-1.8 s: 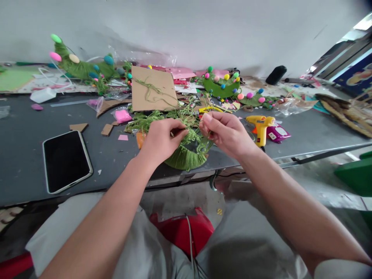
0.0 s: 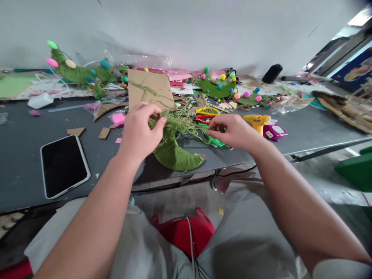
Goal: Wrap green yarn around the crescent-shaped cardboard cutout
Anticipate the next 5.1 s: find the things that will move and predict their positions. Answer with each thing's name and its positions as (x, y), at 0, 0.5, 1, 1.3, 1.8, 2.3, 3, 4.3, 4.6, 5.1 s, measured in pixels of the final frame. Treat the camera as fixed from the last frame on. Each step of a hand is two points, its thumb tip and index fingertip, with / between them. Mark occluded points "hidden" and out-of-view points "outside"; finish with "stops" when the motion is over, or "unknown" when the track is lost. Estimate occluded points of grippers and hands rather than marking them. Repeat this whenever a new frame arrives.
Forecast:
tangled green yarn bundle: (170, 126) (155, 127) (164, 126) (176, 125) (179, 125) (178, 123) (173, 124) (167, 131) stops
small green yarn scrap: (205, 136) (242, 136) (234, 130) stops
long green yarn strand: hidden hidden (182, 169) (182, 169) (181, 165) (211, 159) (198, 166) stops
left hand: (164, 119)/(163, 118) (142, 109)/(137, 106) (160, 114)/(160, 109) (173, 127)/(177, 120) (175, 128)/(185, 125) (167, 122)/(175, 117) (160, 121)/(170, 110) (156, 118)/(163, 118) (157, 118)/(163, 118) (156, 118)/(160, 118)
right hand: (207, 133)/(211, 134) (251, 115)/(247, 129) (220, 168)/(217, 158) (187, 138)/(187, 132) (181, 136)/(188, 143) (220, 159)/(215, 159) (208, 120)/(206, 113) (208, 120)/(218, 116) (211, 121)/(222, 114) (208, 123)/(222, 114)

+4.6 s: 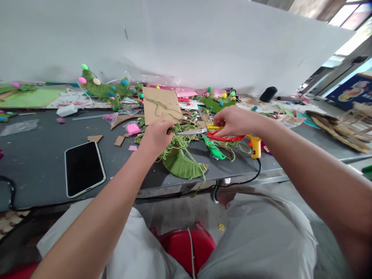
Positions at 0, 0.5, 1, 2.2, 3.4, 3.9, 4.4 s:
tangled green yarn bundle: (177, 141) (176, 140) (177, 141) (180, 139) hidden (151, 114) (139, 121)
left hand: (169, 131)/(174, 131) (168, 130)/(171, 131) (169, 131)/(172, 130) (179, 138)/(176, 132) unknown
right hand: (215, 135)/(225, 130) (213, 137)/(224, 130) (211, 138)/(223, 132) (214, 138)/(222, 131) (205, 129)/(207, 128) (204, 137)/(203, 137) (198, 141)/(195, 140)

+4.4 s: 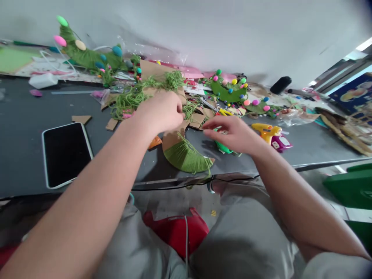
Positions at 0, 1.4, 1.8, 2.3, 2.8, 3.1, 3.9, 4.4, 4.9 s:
yarn-wrapped cardboard crescent: (179, 151) (177, 137) (171, 136) (166, 129) (176, 135) (172, 123) (170, 120) (176, 123) (175, 122)
long green yarn strand: (208, 168) (191, 145) (200, 138) (217, 162) (198, 145) (196, 182) (200, 181) (207, 174) (201, 180)
left hand: (181, 119)/(179, 116) (179, 148)/(169, 139) (171, 147)/(164, 136) (162, 138)/(155, 126) (174, 141)/(168, 130) (172, 131)/(165, 123) (182, 142)/(171, 129) (186, 144)/(179, 133) (180, 138)/(176, 128)
right hand: (208, 132)/(203, 130) (196, 147)/(196, 150) (208, 139)/(208, 142) (224, 128)/(224, 135) (200, 144)/(200, 143) (189, 151)/(189, 149) (189, 146)/(189, 149) (194, 137)/(192, 144) (183, 148)/(186, 150)

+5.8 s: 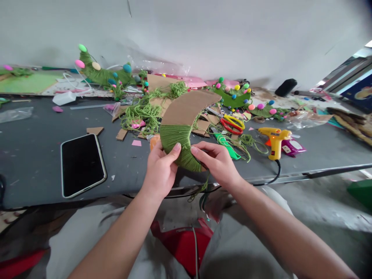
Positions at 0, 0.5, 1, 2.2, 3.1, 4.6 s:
yarn-wrapped cardboard crescent: (177, 128) (186, 135) (196, 136) (178, 132) (182, 135) hidden
long green yarn strand: (203, 188) (213, 182) (213, 182) (207, 173) (216, 169) (224, 140)
left hand: (181, 144)/(177, 137) (182, 149)/(196, 148) (177, 141)/(178, 140) (173, 146)/(168, 150) (180, 147)/(180, 148) unknown
right hand: (192, 150)/(190, 153) (197, 141)/(195, 136) (207, 138)/(208, 143) (207, 164)/(205, 167) (211, 150)/(210, 144) (229, 142)/(225, 139)

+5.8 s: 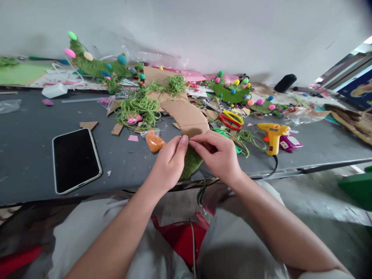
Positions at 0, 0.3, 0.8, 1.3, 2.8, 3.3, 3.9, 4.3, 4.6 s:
yarn-wrapped cardboard crescent: (193, 129) (186, 132) (178, 130) (188, 142) (201, 194) (189, 150) (186, 145) (187, 143) (192, 149)
long green yarn strand: (206, 184) (201, 141) (217, 176) (217, 178) (202, 171) (199, 160) (214, 178) stops
left hand: (192, 139)/(190, 153) (180, 133)/(176, 149) (169, 130)/(162, 147) (177, 137)/(172, 152) (197, 176)/(192, 181) (180, 144)/(176, 148) (173, 139)/(171, 144) (175, 138)/(172, 144) (181, 142)/(176, 150)
right hand: (192, 143)/(189, 145) (197, 141)/(195, 142) (203, 142)/(203, 145) (201, 153)/(198, 156) (206, 168)/(211, 168) (204, 167)/(205, 172) (211, 158)/(208, 164) (210, 161)/(207, 166) (209, 166)/(208, 170)

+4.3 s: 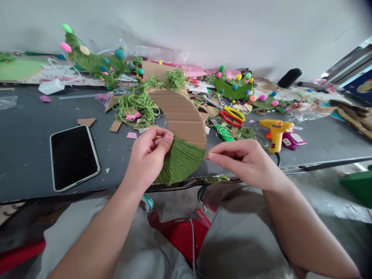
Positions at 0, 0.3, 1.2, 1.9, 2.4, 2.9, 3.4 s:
yarn-wrapped cardboard crescent: (186, 139) (191, 146) (205, 219) (191, 155) (186, 194) (183, 158) (193, 139)
long green yarn strand: (215, 177) (216, 178) (203, 170) (208, 139) (220, 152) (222, 163) (213, 170)
left hand: (174, 135)/(171, 141) (180, 139)/(175, 147) (208, 198)/(202, 195) (186, 147)/(183, 155) (183, 177)/(177, 184) (171, 151)/(169, 155) (177, 143)/(175, 142)
right hand: (210, 159)/(207, 163) (209, 164)/(208, 168) (202, 164)/(206, 163) (215, 172)/(202, 171) (222, 148)/(225, 119) (233, 168)/(255, 177) (212, 147)/(204, 140)

